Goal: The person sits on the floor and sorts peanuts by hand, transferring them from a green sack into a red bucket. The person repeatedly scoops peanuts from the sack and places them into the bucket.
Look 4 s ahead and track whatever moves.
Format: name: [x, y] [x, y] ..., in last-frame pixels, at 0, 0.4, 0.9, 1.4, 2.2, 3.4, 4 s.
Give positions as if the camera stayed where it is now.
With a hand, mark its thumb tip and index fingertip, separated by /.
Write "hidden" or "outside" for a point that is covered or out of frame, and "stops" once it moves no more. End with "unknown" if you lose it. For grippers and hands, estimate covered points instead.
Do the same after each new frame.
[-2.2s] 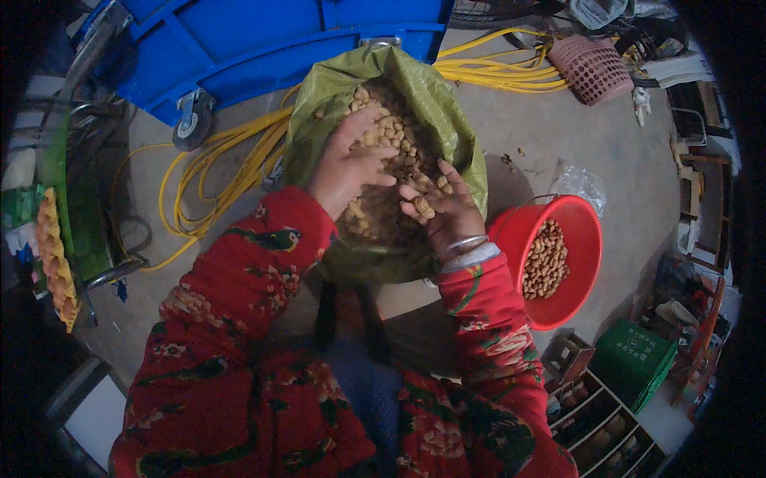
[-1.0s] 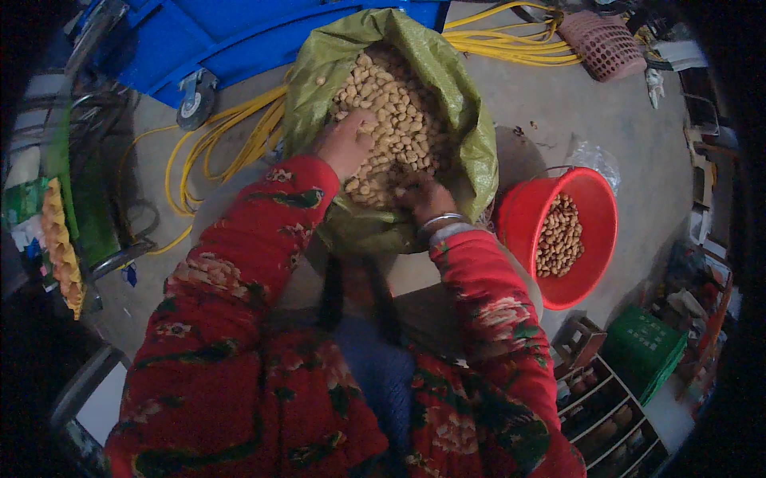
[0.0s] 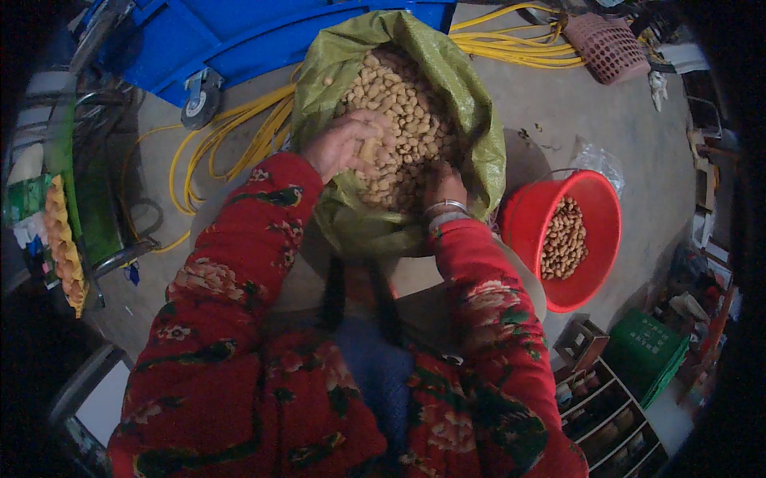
handful of peanuts: hidden hidden [434, 185] [401, 198] [425, 175] hidden hidden
left hand: [373, 127]/[382, 137] [368, 174]/[359, 163] [353, 175]/[352, 167] [401, 201]/[402, 182] [357, 155]/[364, 134] [382, 159]/[388, 141] [357, 160]/[368, 151]
right hand: [422, 180]/[424, 173] [403, 184]/[414, 172] [451, 161]/[432, 162] [434, 169]/[401, 176] [447, 142]/[417, 148] [425, 192]/[425, 186] [415, 185]/[410, 161]

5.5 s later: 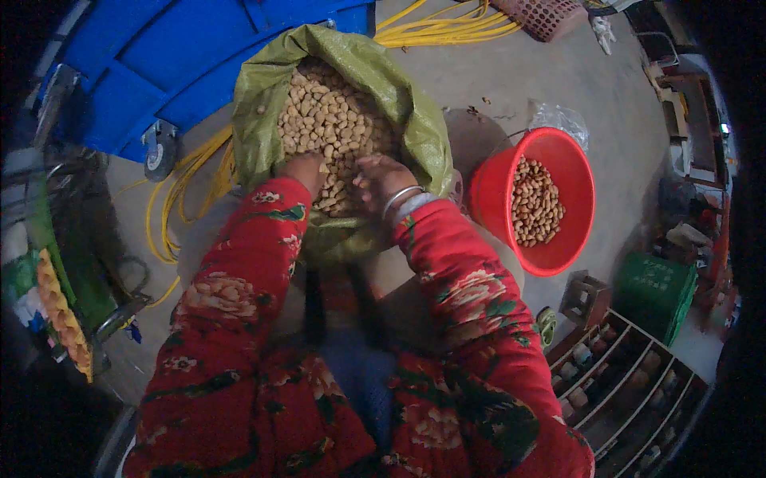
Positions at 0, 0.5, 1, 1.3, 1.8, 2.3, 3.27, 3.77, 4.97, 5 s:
handful of peanuts: hidden [253, 207] [285, 152] [317, 117] hidden hidden [296, 172] [353, 160] [376, 190] [377, 189]
left hand: [323, 172]/[319, 156] [258, 169]/[266, 167] [292, 117]/[296, 127] [320, 125]/[326, 125] [303, 130]/[311, 131] [316, 181]/[316, 155] [294, 141]/[304, 140] [363, 160]/[361, 138] [340, 191]/[354, 161] [334, 188]/[351, 161]
right hand: [365, 168]/[359, 163] [412, 178]/[396, 171] [384, 136]/[376, 138] [366, 131]/[358, 142] [377, 139]/[371, 140] [357, 148]/[360, 132] [375, 165]/[366, 157] [383, 122]/[349, 133] [373, 160]/[361, 156] [372, 164]/[361, 157]

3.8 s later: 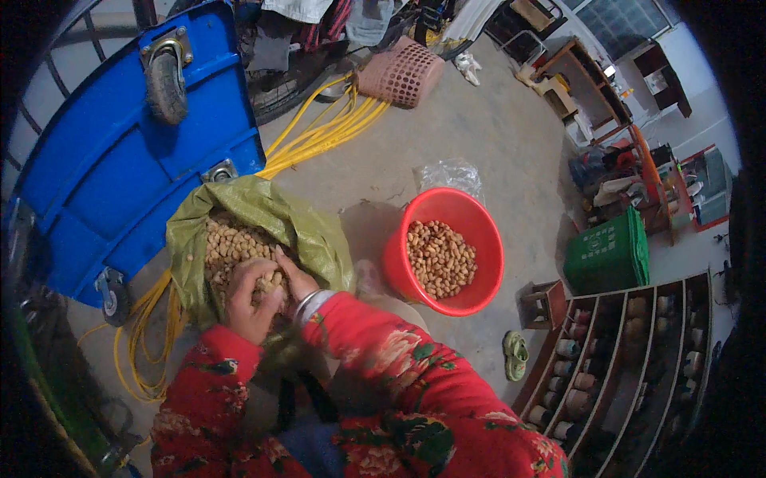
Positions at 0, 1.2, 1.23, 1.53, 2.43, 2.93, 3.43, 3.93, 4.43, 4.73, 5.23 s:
handful of peanuts: [267, 286] [292, 303] [294, 302] [307, 304] [281, 292] [269, 297] [289, 289] [296, 294] [271, 319] [273, 304] [278, 305]
handful of peanuts: hidden hidden hidden hidden [242, 292] [255, 299] [237, 283] [234, 273] [247, 302] hidden hidden
left hand: [271, 285]/[265, 269] [272, 310]/[276, 282] [267, 309]/[273, 283] [232, 275]/[229, 261] [230, 266]/[242, 262] [245, 280]/[255, 282] [220, 264]/[237, 256] [243, 279]/[236, 256] [245, 278]/[245, 262] [240, 274]/[240, 260] [247, 311]/[242, 285]
right hand: [281, 249]/[260, 264] [282, 281]/[273, 280] [283, 284]/[274, 281] [293, 290]/[289, 286] [264, 277]/[264, 269] [263, 303]/[262, 289] [281, 263]/[277, 269] [284, 263]/[286, 276] [256, 306]/[244, 290] [261, 285]/[251, 282] [266, 273]/[259, 275]

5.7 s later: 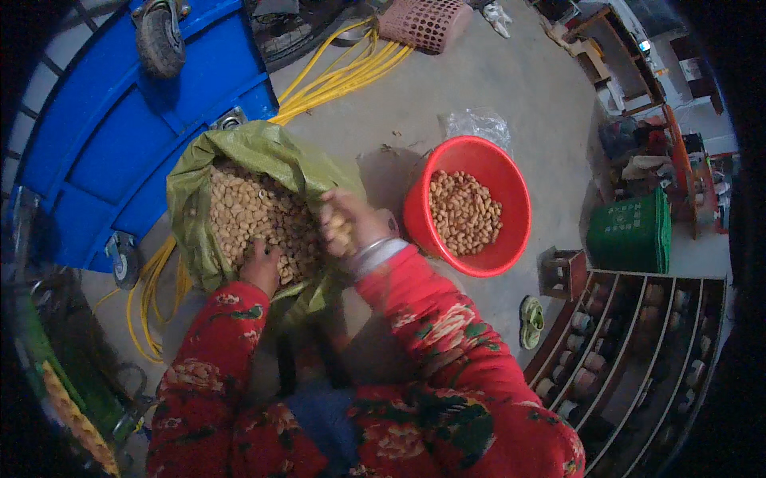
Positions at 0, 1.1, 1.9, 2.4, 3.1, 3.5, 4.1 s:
green woven sack: [263, 219] [263, 219] [263, 219] [263, 219] [251, 264] [252, 289] [260, 216]
left hand: [268, 274]/[275, 250] [234, 199]/[224, 186] [246, 178]/[240, 166] [271, 219]/[267, 191] [171, 332]/[157, 312] [204, 356]/[195, 337] [265, 259]/[273, 231]
right hand: [344, 194]/[333, 197] [307, 211]/[316, 202] [293, 182]/[299, 170] [282, 215]/[290, 186] [324, 293]/[313, 260] [349, 312]/[343, 289] [307, 273]/[295, 258]

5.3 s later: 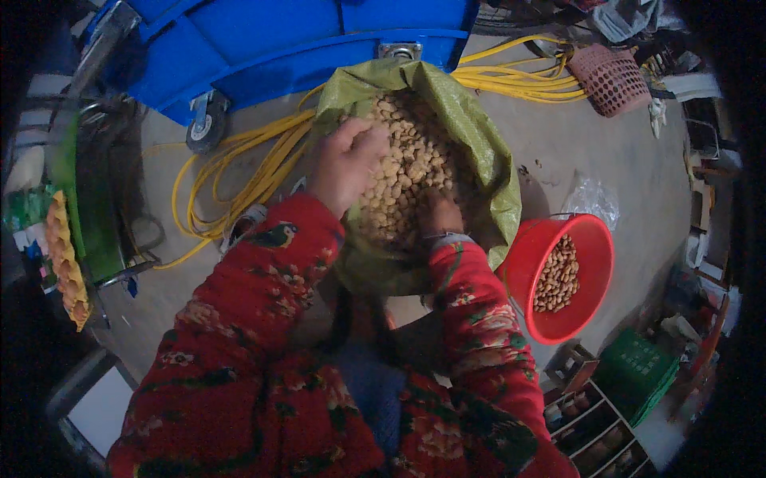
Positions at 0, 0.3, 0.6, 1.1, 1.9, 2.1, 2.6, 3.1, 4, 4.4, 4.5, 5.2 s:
handful of peanuts: hidden hidden hidden hidden [426, 229] [435, 221] [441, 227] [459, 242] hidden hidden hidden [452, 243]
left hand: [376, 133]/[382, 135] [377, 154]/[389, 141] [381, 183]/[398, 162] [381, 193]/[382, 179] [412, 150]/[411, 150] [414, 163]/[423, 146] [405, 206]/[412, 189] [386, 154]/[396, 146] [399, 209]/[400, 183] [410, 166]/[403, 169] [400, 143]/[401, 159] [393, 183]/[397, 169]
right hand: [422, 205]/[424, 193] [453, 193]/[449, 190] [453, 200]/[454, 187] [415, 193]/[424, 182] [438, 206]/[428, 206] [442, 196]/[433, 198] [451, 201]/[444, 201] [469, 222]/[456, 223] [465, 233]/[466, 221] [432, 250]/[434, 236] [428, 252]/[431, 239] [456, 237]/[447, 216]

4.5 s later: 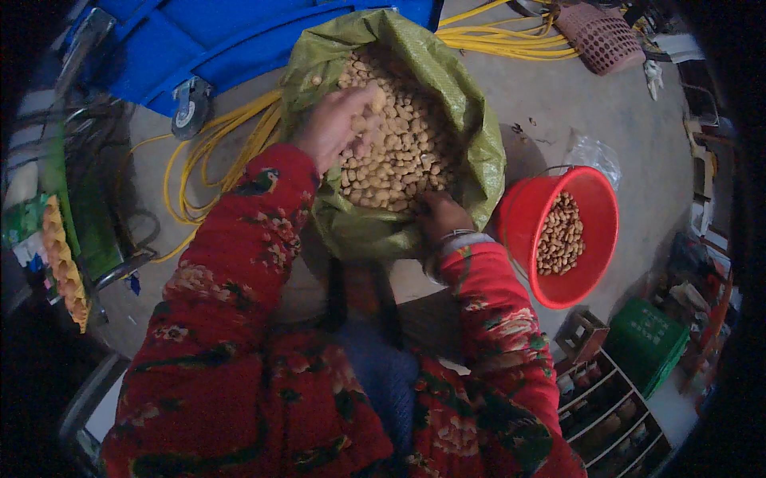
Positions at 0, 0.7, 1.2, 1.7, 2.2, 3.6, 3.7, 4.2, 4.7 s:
handful of peanuts: hidden [438, 194] [454, 197] [438, 205] [433, 217] hidden hidden hidden hidden
left hand: [372, 94]/[376, 111] [375, 142]/[378, 128] [396, 103]/[399, 112] [441, 138]/[449, 141] [467, 198]/[471, 191] [381, 150]/[385, 127] [387, 151]/[391, 129] [356, 131]/[361, 98] [406, 172]/[422, 143]
right hand: [419, 212]/[422, 199] [441, 186]/[430, 166] [464, 168]/[451, 165] [462, 156]/[424, 168] [464, 158]/[425, 159] [389, 187]/[398, 166] [391, 188]/[400, 166] [403, 186]/[409, 168] [422, 183]/[428, 170]

